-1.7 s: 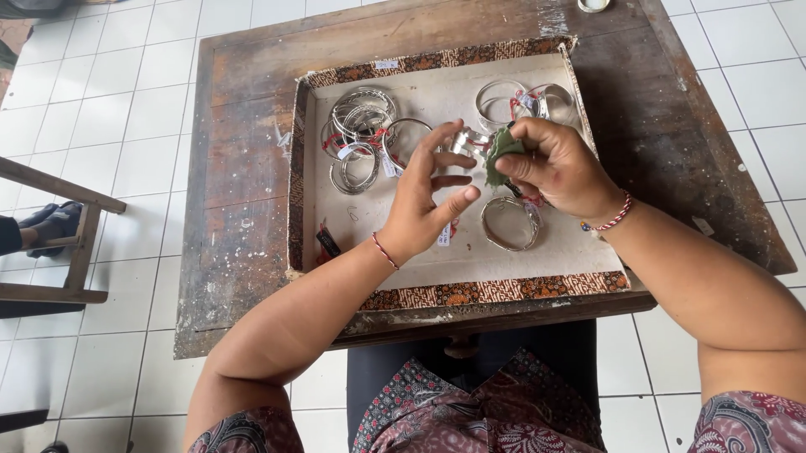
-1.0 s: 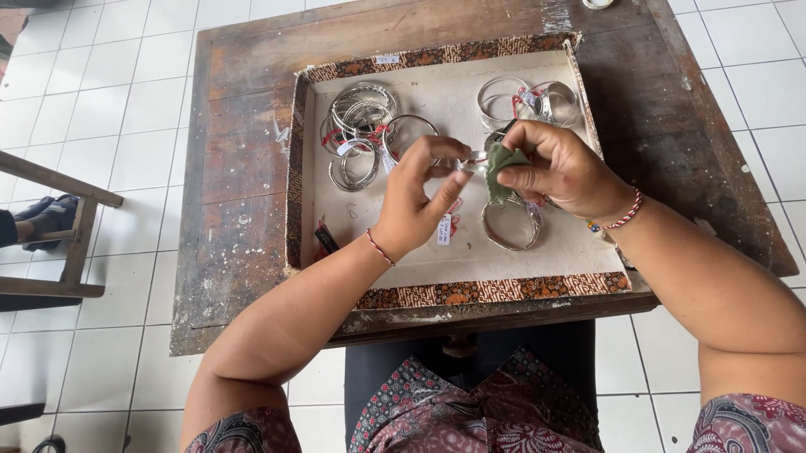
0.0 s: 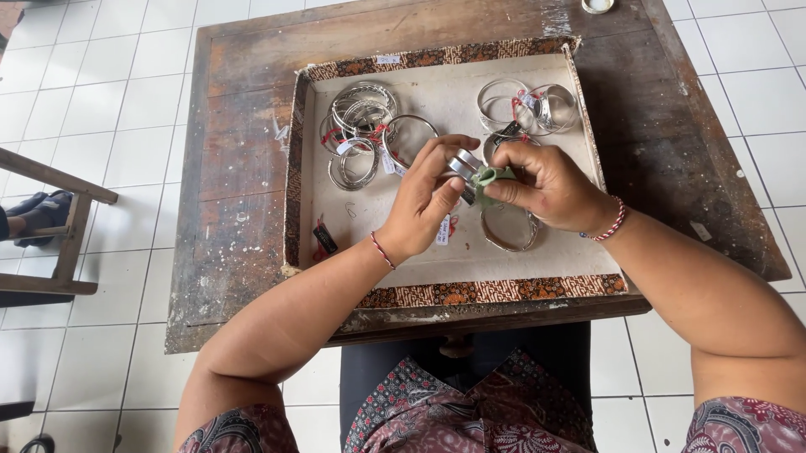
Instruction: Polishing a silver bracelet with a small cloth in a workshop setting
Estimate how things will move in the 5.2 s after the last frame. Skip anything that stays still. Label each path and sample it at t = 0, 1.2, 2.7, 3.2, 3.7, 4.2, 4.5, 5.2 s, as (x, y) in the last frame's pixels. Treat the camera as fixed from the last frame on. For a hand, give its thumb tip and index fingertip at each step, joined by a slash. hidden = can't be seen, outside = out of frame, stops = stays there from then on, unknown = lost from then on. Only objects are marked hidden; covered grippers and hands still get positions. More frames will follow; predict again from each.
wide silver cuff bracelet: (465, 172) (462, 164) (476, 178) (468, 190) (463, 160) (467, 166) stops
small green polishing cloth: (489, 184) (487, 185) (493, 185) (491, 187) (523, 135) (491, 174) stops
left hand: (461, 178)/(474, 167) (441, 153)/(461, 133) (484, 204)/(485, 151) (486, 210)/(494, 146) (441, 153)/(468, 141) (449, 160)/(470, 137) (470, 170)/(473, 146) (440, 151)/(470, 140)
right hand: (482, 185)/(488, 184) (478, 190)/(480, 177) (487, 188)/(499, 190) (488, 182)/(483, 185) (524, 144)/(522, 141) (487, 182)/(492, 178) (477, 190)/(489, 174) (483, 185)/(500, 187)

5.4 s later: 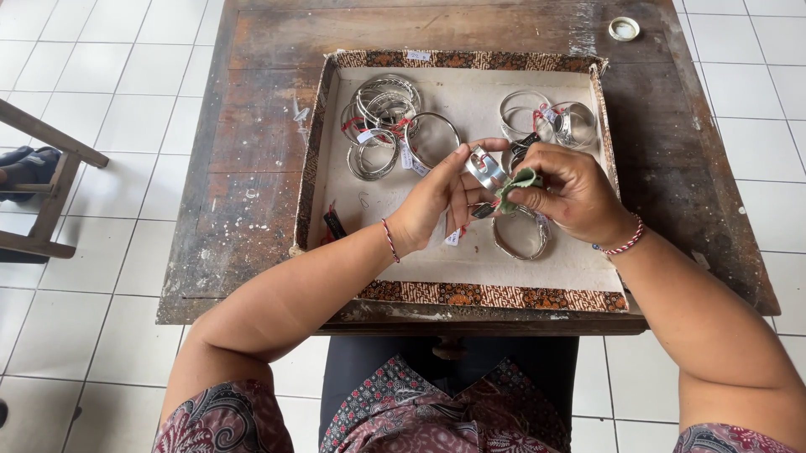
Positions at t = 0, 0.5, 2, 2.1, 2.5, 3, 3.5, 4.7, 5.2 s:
wide silver cuff bracelet: (486, 172) (495, 169) (492, 158) (485, 155) (483, 147) (476, 149) (484, 155) (497, 163) (502, 168)
small green polishing cloth: (515, 187) (523, 180) (525, 159) (544, 134) (506, 211) (529, 173) (542, 166) (511, 194) (511, 197)
left hand: (461, 149)/(498, 144) (476, 155)/(498, 143) (476, 156)/(485, 130) (470, 152)/(477, 124) (462, 148)/(470, 118) (443, 139)/(483, 122) (475, 159)/(474, 124) (501, 188)/(497, 127) (504, 194)/(504, 134)
right hand: (507, 188)/(514, 189) (521, 183)/(511, 175) (520, 162)/(516, 171) (546, 142)/(539, 146) (513, 213)/(499, 216) (537, 181)/(520, 176) (544, 181)/(544, 168) (515, 189)/(518, 187) (517, 192)/(522, 196)

